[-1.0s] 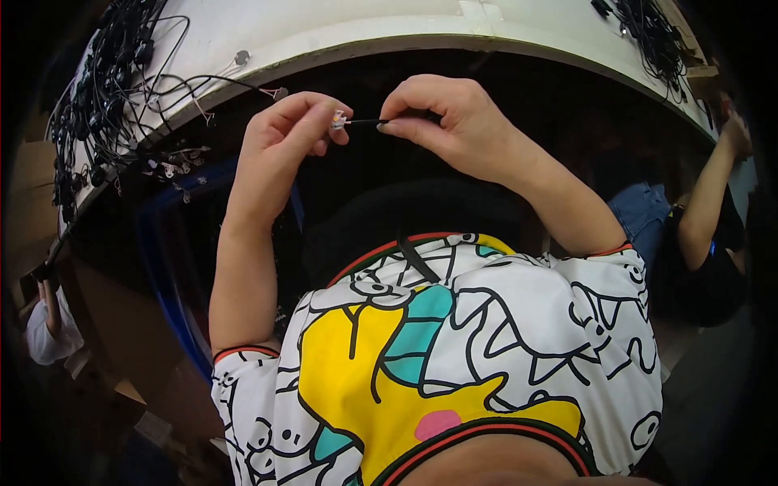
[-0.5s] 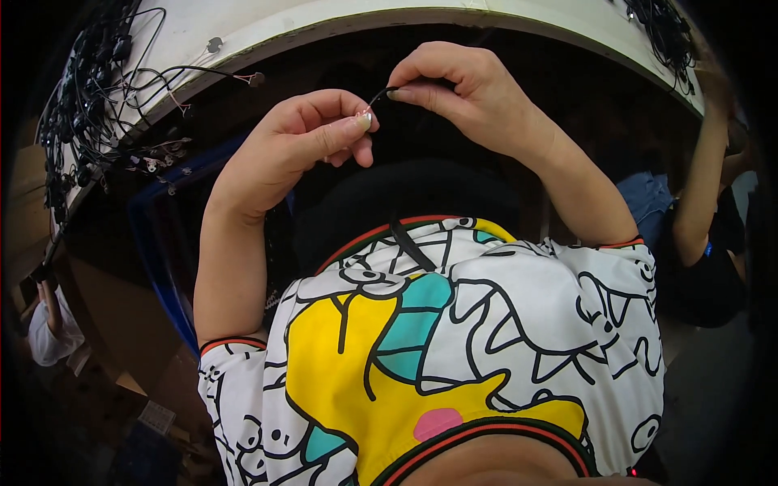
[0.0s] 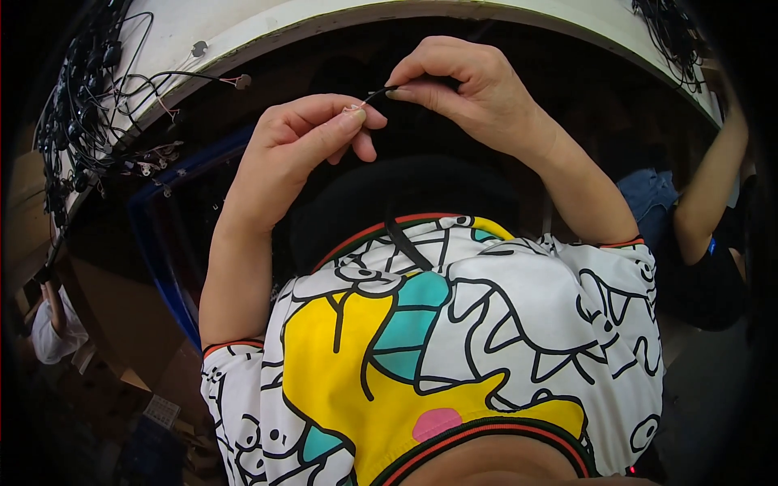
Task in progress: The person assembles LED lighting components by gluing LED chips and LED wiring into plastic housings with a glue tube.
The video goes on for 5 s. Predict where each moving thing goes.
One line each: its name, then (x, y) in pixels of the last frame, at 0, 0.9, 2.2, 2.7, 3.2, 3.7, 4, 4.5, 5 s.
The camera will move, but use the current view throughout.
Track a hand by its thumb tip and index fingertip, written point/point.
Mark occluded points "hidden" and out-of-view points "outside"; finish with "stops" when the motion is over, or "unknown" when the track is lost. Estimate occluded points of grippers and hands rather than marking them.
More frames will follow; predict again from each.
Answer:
black cable with star-shaped LED chip: (376, 95) (385, 98) (394, 112) (392, 117) (394, 111) (392, 100) (394, 100) (391, 87) (376, 88)
left hand: (357, 115)/(380, 116) (367, 120)/(390, 119) (366, 119)/(379, 122) (364, 117)/(379, 118) (373, 129)/(394, 135) (380, 129)/(398, 124) (385, 133)/(398, 127) (386, 118)/(395, 114) (379, 108)/(392, 114)
right hand: (406, 95)/(403, 83) (414, 94)/(412, 83) (418, 98)/(412, 95) (405, 114)/(406, 115) (415, 92)/(403, 79) (410, 117)/(406, 105) (417, 118)/(412, 113) (410, 105)/(412, 101) (400, 96)/(402, 93)

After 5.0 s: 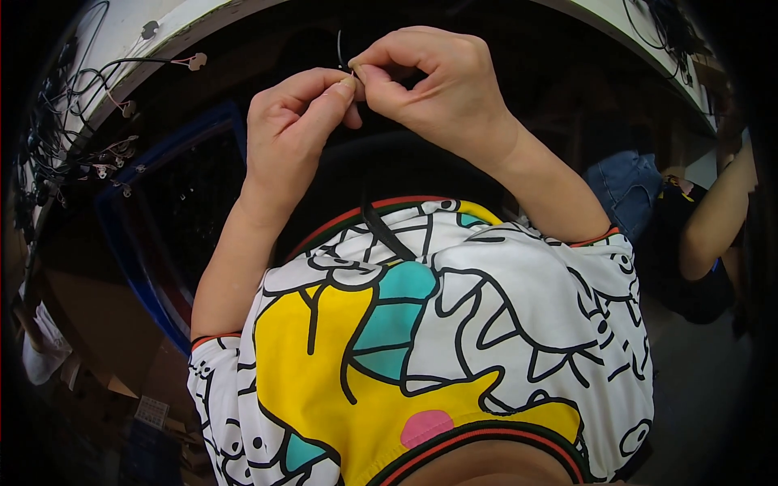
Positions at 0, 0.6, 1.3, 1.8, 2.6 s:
black cable with star-shaped LED chip: (344, 64) (368, 76) (379, 72) (374, 72) (384, 80)
left hand: (348, 87)/(362, 94) (360, 110)/(379, 110) (362, 113)/(384, 110) (367, 113)/(378, 106) (366, 123)/(389, 121)
right hand: (372, 73)/(374, 70) (406, 67)/(385, 46) (418, 52)/(410, 37) (397, 96)/(398, 89) (440, 48)/(397, 13)

